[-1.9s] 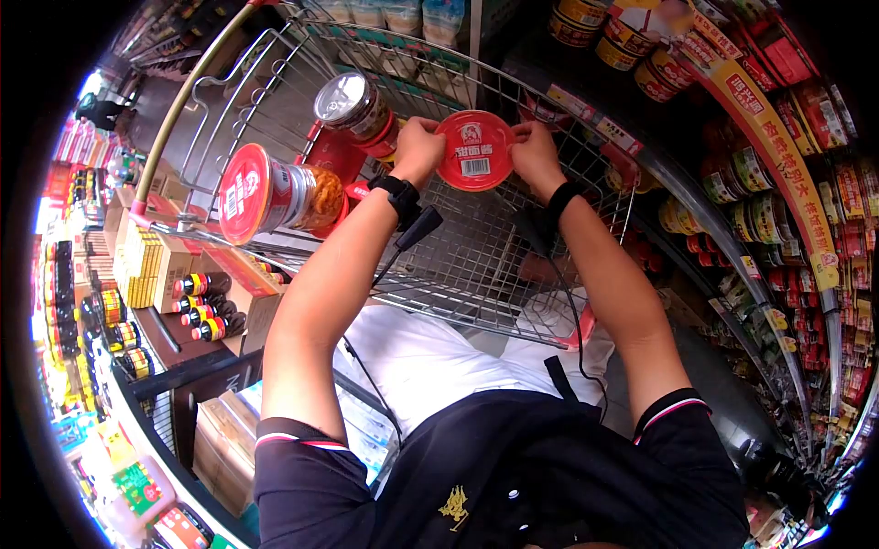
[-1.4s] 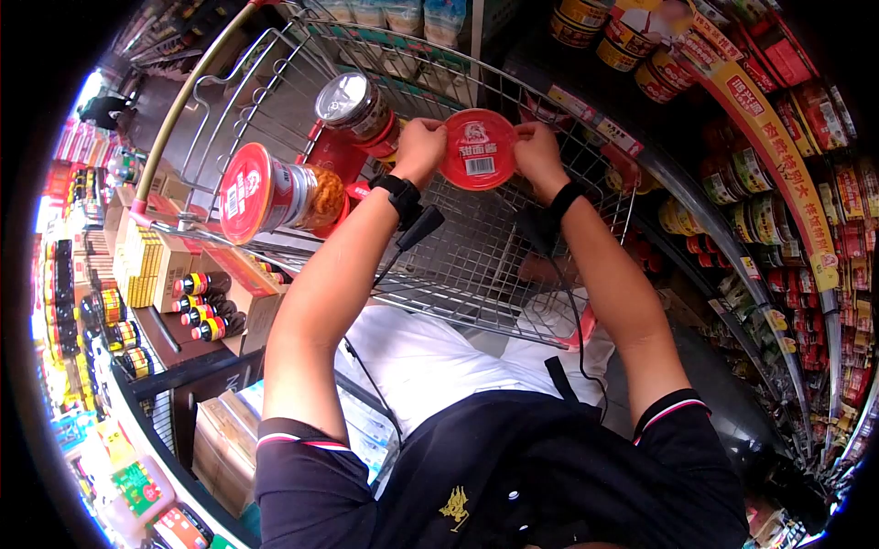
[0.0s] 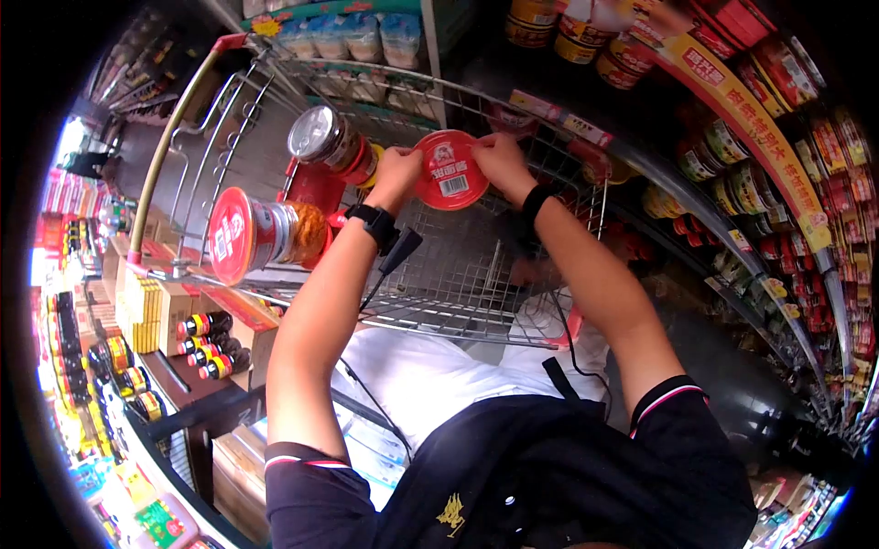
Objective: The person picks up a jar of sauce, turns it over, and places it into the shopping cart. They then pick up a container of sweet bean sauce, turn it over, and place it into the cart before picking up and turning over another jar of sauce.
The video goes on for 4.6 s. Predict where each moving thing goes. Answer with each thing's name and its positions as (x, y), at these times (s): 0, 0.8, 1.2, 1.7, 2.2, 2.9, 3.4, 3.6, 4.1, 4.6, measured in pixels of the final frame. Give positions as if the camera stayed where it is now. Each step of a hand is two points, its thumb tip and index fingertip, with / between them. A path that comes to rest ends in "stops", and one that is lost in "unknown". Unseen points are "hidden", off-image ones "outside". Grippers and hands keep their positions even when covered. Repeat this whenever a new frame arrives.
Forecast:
red-lidded sweet bean sauce tub: (448, 170) (465, 124) (519, 46) (519, 47) (522, 39) (519, 52) stops
red-lidded sweet bean sauce tub: (239, 236) (239, 236) (239, 236) (239, 236) (239, 236) (239, 236) (239, 236) (236, 228) (247, 218) (328, 196)
left hand: (419, 153)/(424, 161) (425, 99)/(431, 100) (486, 13)/(493, 22) (499, 20)/(501, 17) (501, 35)/(510, 36) (396, 83)/(403, 79) (301, 128)/(291, 122) (225, 195)/(196, 200) (271, 212)/(217, 210) (360, 217)/(310, 160)
right hand: (472, 145)/(473, 150) (508, 95)/(516, 94) (568, 30)/(559, 30) (568, 41)/(569, 27) (554, 49)/(552, 41) (504, 62)/(503, 55) (436, 137)/(430, 136) (436, 136)/(429, 135) (402, 177)/(397, 169) (361, 188)/(341, 176)

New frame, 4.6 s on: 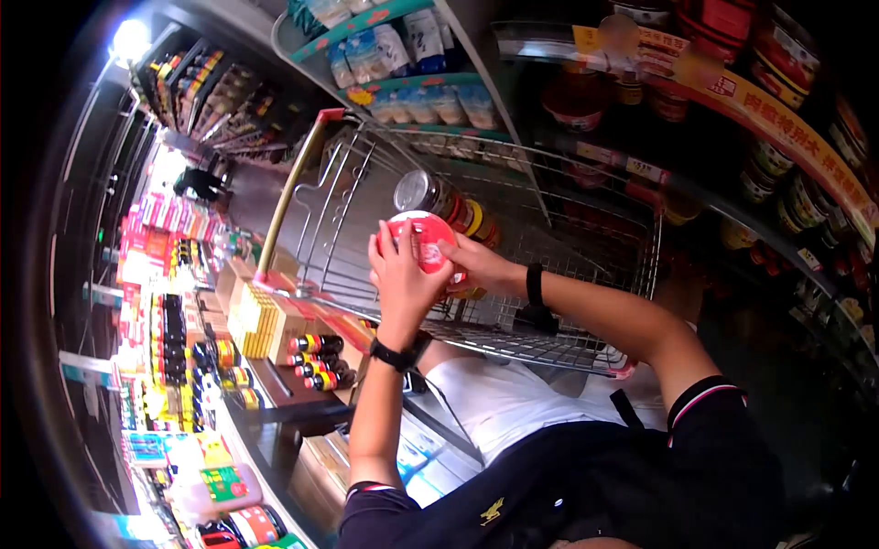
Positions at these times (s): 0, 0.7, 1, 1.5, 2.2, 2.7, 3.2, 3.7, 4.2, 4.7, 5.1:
red-lidded sweet bean sauce tub: (423, 244) (568, 111) (570, 107) (574, 91) stops
clear jar of dark sauce with silver lid and yellow label: (420, 195) (420, 195) (420, 195) (420, 195) (420, 195) (423, 191) (426, 188) (433, 180) (453, 162) (497, 155) (498, 162)
left hand: (445, 260)/(405, 218) (543, 107)/(545, 101) (544, 98)/(560, 103) (557, 86)/(566, 93) (500, 148)/(493, 139) (407, 182)/(409, 196) (413, 185)/(423, 217) (419, 185)/(429, 197) (439, 166)/(457, 167) (467, 157)/(478, 157) (465, 158)/(481, 160)
right hand: (443, 239)/(432, 229) (600, 107)/(606, 106) (601, 113)/(605, 116) (586, 114)/(596, 97) (574, 125)/(589, 89) (538, 157)/(531, 148) (520, 190)/(510, 182) (517, 189)/(508, 181) (514, 157)/(513, 156) (523, 139)/(508, 145) (520, 148)/(511, 151)

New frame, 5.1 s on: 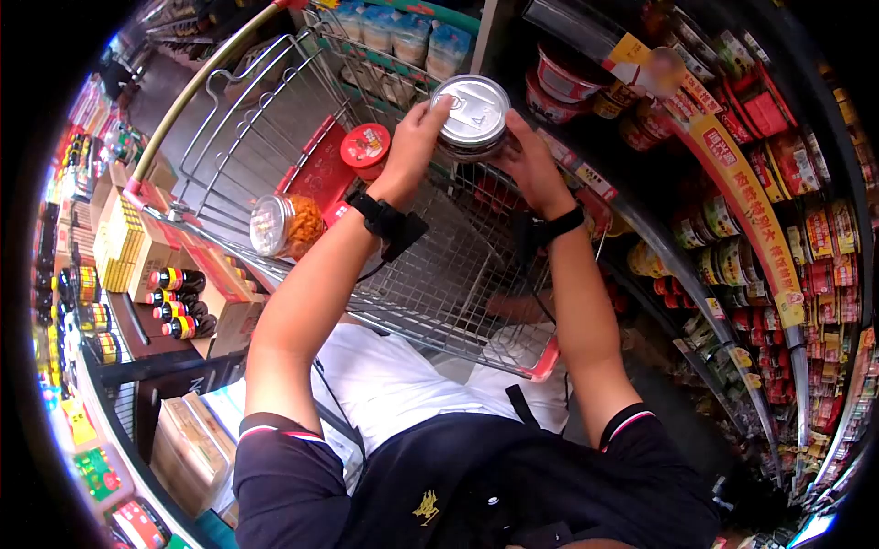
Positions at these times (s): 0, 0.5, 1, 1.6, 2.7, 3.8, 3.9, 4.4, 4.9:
clear jar of dark sauce with silver lid and yellow label: (471, 118) (490, 108) (488, 106) (490, 100) (496, 99) (497, 99) (497, 99) (495, 100) (493, 105)
left hand: (446, 98)/(452, 107) (480, 118)/(456, 88) (479, 119)/(456, 91) (485, 127)/(458, 100) (485, 135)/(460, 96) (482, 136)/(455, 97) (483, 135)/(456, 97) (484, 136)/(457, 98) (492, 140)/(460, 99)
right hand: (517, 114)/(492, 113) (550, 104)/(498, 105) (539, 106)/(514, 120) (539, 111)/(515, 119) (549, 112)/(519, 118) (548, 111)/(516, 120) (547, 111)/(516, 121) (548, 111)/(517, 119) (541, 111)/(526, 117)

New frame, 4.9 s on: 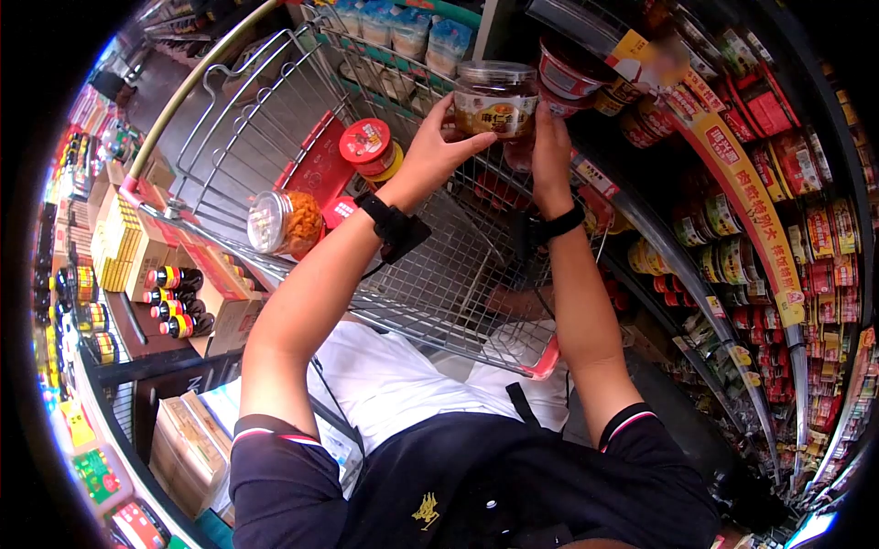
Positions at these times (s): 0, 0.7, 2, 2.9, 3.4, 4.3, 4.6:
clear jar of dark sauce with silver lid and yellow label: (494, 100) (495, 95) (495, 89) (481, 86) (469, 86) stops
left hand: (494, 135)/(462, 94) (489, 126)/(477, 96) (486, 129)/(467, 101) (463, 124)/(446, 89) (462, 120)/(443, 92) (451, 119)/(432, 94) (453, 119)/(435, 94)
right hand: (543, 107)/(528, 112) (557, 106)/(538, 97) (539, 112)/(537, 97) (522, 115)/(521, 111) (502, 121)/(508, 114) (495, 123)/(501, 115) (493, 125)/(499, 115)

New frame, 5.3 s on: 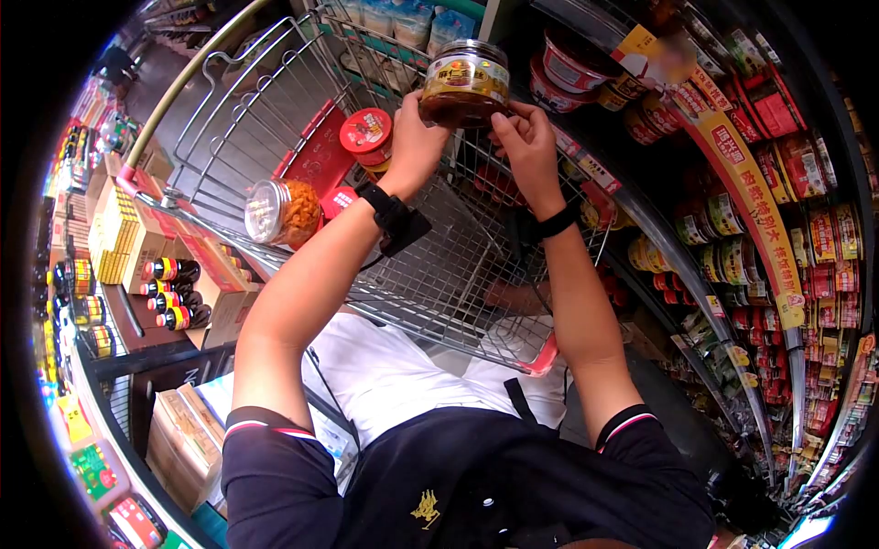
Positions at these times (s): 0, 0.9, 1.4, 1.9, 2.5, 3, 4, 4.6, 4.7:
clear jar of dark sauce with silver lid and yellow label: (464, 84) (465, 86) (465, 88) (459, 92) (459, 95) (461, 92) (478, 83) (498, 87) (499, 88)
left hand: (456, 114)/(433, 92) (460, 116)/(430, 100) (459, 117)/(430, 101) (451, 124)/(434, 105) (455, 126)/(435, 108) (455, 123)/(428, 103) (450, 112)/(435, 72) (459, 107)/(448, 64) (462, 112)/(455, 68)
right hand: (498, 116)/(505, 107) (499, 116)/(508, 106) (499, 117)/(505, 108) (505, 115)/(504, 108) (504, 115)/(503, 108) (494, 117)/(501, 114) (497, 116)/(492, 115) (487, 118)/(483, 113) (488, 119)/(483, 114)

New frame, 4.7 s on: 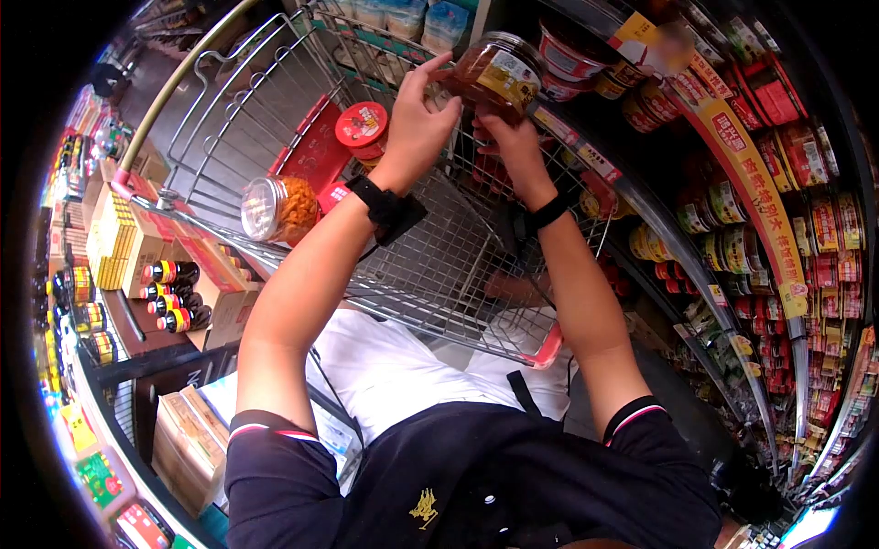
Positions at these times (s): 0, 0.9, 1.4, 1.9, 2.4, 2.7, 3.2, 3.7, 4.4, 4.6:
clear jar of dark sauce with silver lid and yellow label: (496, 77) (495, 76) (508, 74) (511, 77) (516, 80) (522, 85) (513, 88) (504, 85) (496, 77) (498, 76)
left hand: (458, 101)/(450, 57) (453, 84)/(450, 77) (484, 100)/(464, 72) (478, 94)/(451, 68) (476, 92)/(466, 68) (475, 91)/(472, 82) (492, 110)/(489, 86) (484, 101)/(486, 85) (479, 99)/(482, 80) (474, 94)/(487, 79)
right hand: (485, 109)/(480, 104) (498, 107)/(493, 108) (526, 97)/(514, 104) (543, 96)/(518, 101) (556, 94)/(528, 95) (559, 99)/(533, 93) (558, 94)/(534, 86) (569, 92)/(540, 82) (568, 89)/(541, 82) (568, 90)/(547, 81)

